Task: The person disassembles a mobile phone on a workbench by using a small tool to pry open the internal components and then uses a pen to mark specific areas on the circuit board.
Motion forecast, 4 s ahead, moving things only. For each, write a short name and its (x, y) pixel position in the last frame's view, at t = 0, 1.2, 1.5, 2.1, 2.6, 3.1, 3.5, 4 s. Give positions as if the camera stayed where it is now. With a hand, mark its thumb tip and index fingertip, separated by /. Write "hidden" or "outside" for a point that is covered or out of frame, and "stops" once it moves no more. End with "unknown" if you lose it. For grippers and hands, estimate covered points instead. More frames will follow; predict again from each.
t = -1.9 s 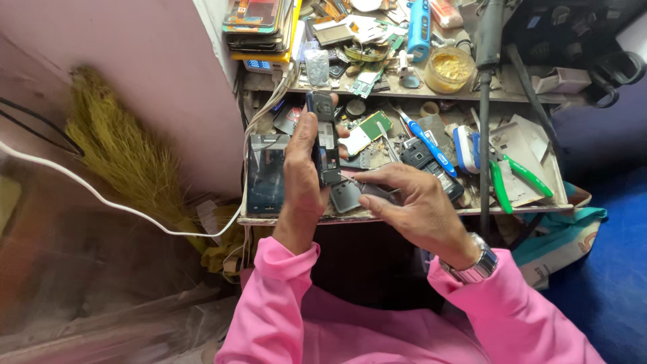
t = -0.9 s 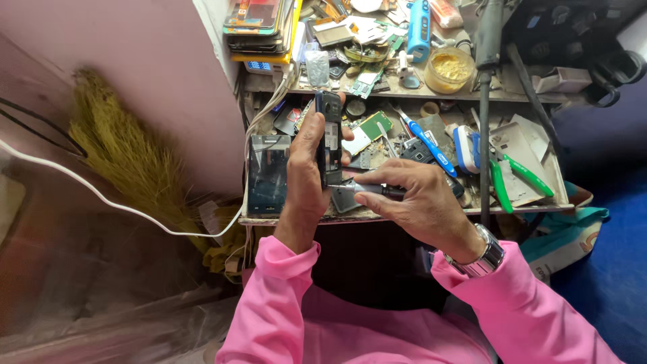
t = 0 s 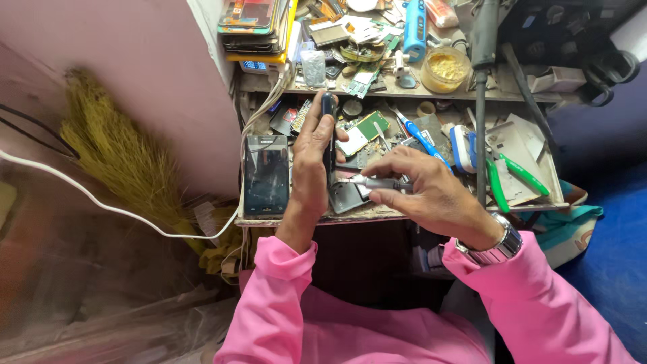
black mobile phone with open back: (330, 140) (328, 140) (327, 142) (317, 141) stops
small grey screwdriver: (374, 182) (382, 202) (381, 203) (372, 205) (376, 201) (372, 182) (365, 182) (366, 178)
left hand: (326, 119)/(324, 92) (332, 118)/(309, 94) (325, 118)/(307, 97) (323, 118)/(275, 102) (309, 123)/(277, 99) (315, 124)/(299, 97) (315, 124)/(286, 99) (309, 120)/(287, 94)
right hand: (371, 197)/(365, 177) (374, 203)/(380, 189) (369, 206)/(375, 190) (360, 206)/(368, 192) (366, 201)/(375, 187) (348, 187)/(339, 178) (347, 181)/(350, 185) (355, 181)/(359, 187)

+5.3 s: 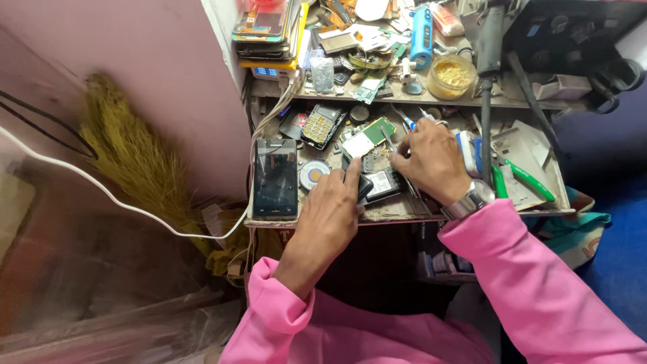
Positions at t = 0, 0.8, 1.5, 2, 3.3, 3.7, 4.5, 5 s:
black mobile phone with open back: (359, 183) (340, 196) (348, 240) (352, 239) (345, 250) (344, 253) (347, 247) (349, 245)
long metal pry tool: (396, 157) (472, 120) (437, 209) (425, 245) (429, 204) (427, 207) (411, 238) (415, 275)
left hand: (352, 203)/(354, 157) (343, 165)/(353, 163) (317, 207)/(360, 212) (334, 221)/(346, 202) (323, 229)/(346, 207) (307, 225)/(344, 203) (317, 227)/(334, 195) (332, 233)/(342, 202)
right hand: (391, 153)/(404, 151) (473, 112)/(461, 113) (396, 207)/(402, 200) (378, 225)/(393, 218) (395, 209)/(394, 207) (402, 206)/(395, 205) (368, 238)/(368, 231) (361, 260)/(372, 252)

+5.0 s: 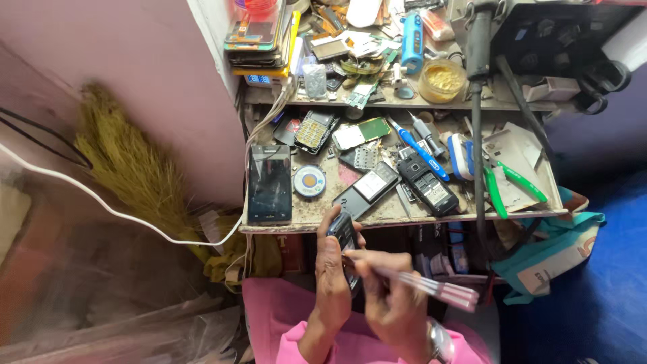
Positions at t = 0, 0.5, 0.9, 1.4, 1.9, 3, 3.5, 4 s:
black mobile phone with open back: (345, 250) (335, 244) (335, 245) (336, 247) (332, 242) (338, 242) (332, 241) (340, 242)
long metal pry tool: (409, 279) (446, 262) (438, 257) (425, 237) (418, 270) (411, 289) (440, 306) hidden
left hand: (328, 238)/(337, 207) (300, 219)/(324, 189) (294, 219)/(320, 190) (296, 224)/(322, 194) (294, 215)/(321, 187) (313, 223)/(331, 196) (305, 222)/(313, 191) (321, 217)/(327, 191)
right hand: (356, 264)/(367, 256) (402, 255)/(404, 246) (401, 251)/(398, 245) (405, 239)/(397, 238) (380, 269)/(381, 263) (365, 279)/(369, 275) (385, 285)/(383, 278) (373, 266)/(379, 263)

